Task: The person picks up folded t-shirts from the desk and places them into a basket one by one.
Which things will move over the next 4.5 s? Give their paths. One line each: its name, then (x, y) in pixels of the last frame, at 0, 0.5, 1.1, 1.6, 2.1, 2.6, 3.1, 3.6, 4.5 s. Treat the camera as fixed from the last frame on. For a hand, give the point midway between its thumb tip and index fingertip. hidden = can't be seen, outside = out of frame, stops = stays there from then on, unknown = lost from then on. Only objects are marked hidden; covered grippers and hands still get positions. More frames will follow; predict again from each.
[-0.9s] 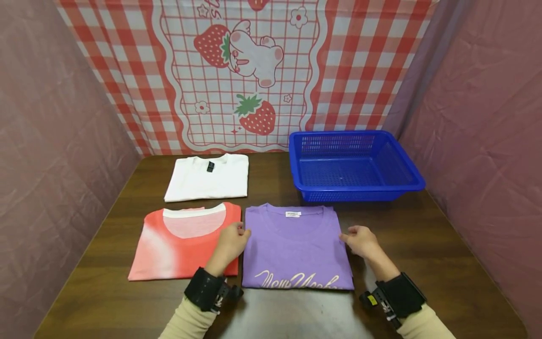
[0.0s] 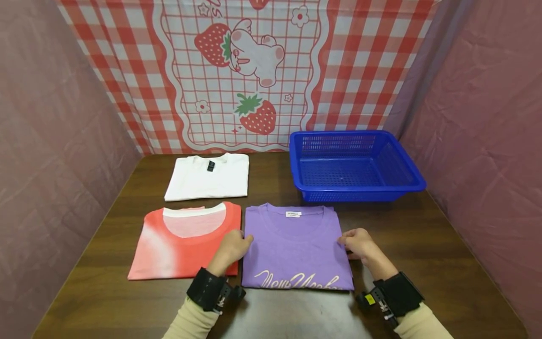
left hand: (255, 240) (256, 239) (259, 243) (263, 238) (265, 229) (266, 223) (267, 223) (268, 223) (271, 220)
right hand: (344, 239) (343, 241) (345, 242) (346, 239) (344, 233) (342, 226) (339, 226) (340, 226) (344, 224)

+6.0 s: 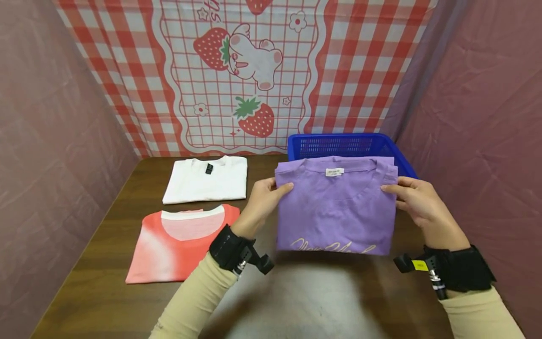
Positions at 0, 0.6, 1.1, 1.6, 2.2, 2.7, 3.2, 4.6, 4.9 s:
purple folded t-shirt: (335, 206) (353, 177) (358, 156) (362, 142) (359, 142) (357, 156) (355, 161) (350, 165) (348, 165)
left hand: (297, 183) (313, 155) (319, 134) (326, 122) (326, 126) (326, 142) (324, 150) (322, 157) (321, 159)
right hand: (382, 183) (409, 150) (406, 127) (410, 117) (406, 125) (401, 140) (397, 148) (386, 160) (384, 164)

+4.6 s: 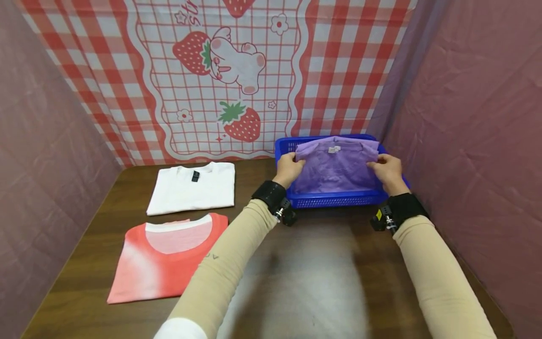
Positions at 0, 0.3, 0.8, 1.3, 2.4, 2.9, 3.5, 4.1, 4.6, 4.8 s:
purple folded t-shirt: (336, 168) (334, 168) (334, 169) (330, 168) (324, 173) stops
left hand: (309, 160) (308, 163) (309, 162) (307, 162) (310, 163) (312, 166) (309, 173) (293, 184) (274, 196) (265, 202)
right hand: (373, 162) (371, 165) (368, 166) (365, 166) (362, 166) (358, 166) (344, 174) (319, 183) (295, 198) (284, 204)

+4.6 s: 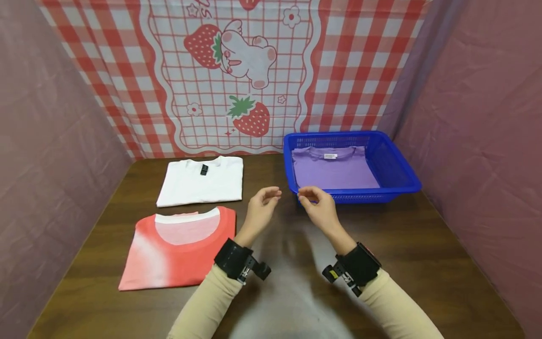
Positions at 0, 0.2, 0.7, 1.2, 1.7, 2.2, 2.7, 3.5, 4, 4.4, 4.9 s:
coral and white folded t-shirt: (180, 250) (180, 250) (180, 250) (180, 250) (180, 250) (181, 249) (181, 249) (205, 259) (209, 262) (209, 262) (217, 264)
left hand: (282, 192) (273, 198) (228, 215) (169, 235) (131, 259) (135, 262) (136, 264) (160, 270) (170, 261) (173, 245) (184, 248)
right hand: (304, 194) (292, 200) (264, 215) (242, 236) (235, 244) (234, 245) (227, 255) (254, 270) (259, 257) (258, 250) (268, 252)

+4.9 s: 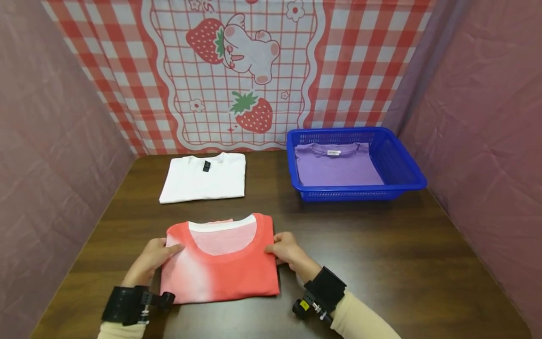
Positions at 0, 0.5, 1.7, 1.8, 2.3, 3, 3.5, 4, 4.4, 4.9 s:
coral and white folded t-shirt: (220, 261) (261, 265) (287, 266) (287, 266) (289, 266) (294, 262) (299, 258) (307, 250) (316, 243) (331, 228)
left hand: (186, 245) (226, 249) (250, 260) (250, 259) (253, 256) (258, 250) (260, 243) (265, 235) (274, 229) (288, 213)
right hand: (271, 249) (311, 254) (333, 256) (332, 256) (334, 254) (341, 248) (346, 242) (354, 236) (363, 230) (378, 211)

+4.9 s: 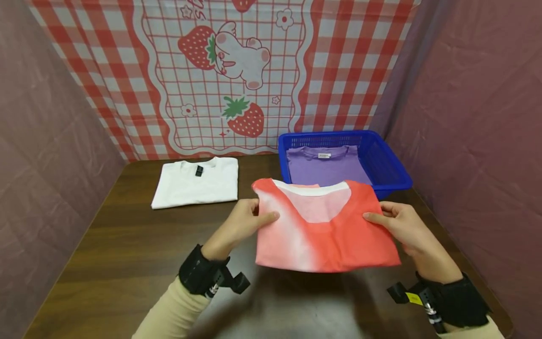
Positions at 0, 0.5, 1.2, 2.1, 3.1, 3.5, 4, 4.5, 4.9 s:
coral and white folded t-shirt: (323, 227) (329, 210) (335, 187) (335, 169) (335, 159) (334, 163) (330, 169) stops
left hand: (281, 214) (289, 198) (298, 178) (305, 161) (306, 153) (310, 158) (310, 165) (310, 167) (312, 170)
right hand: (367, 210) (369, 194) (375, 170) (376, 151) (376, 143) (372, 149) (367, 157) (365, 159) (364, 161)

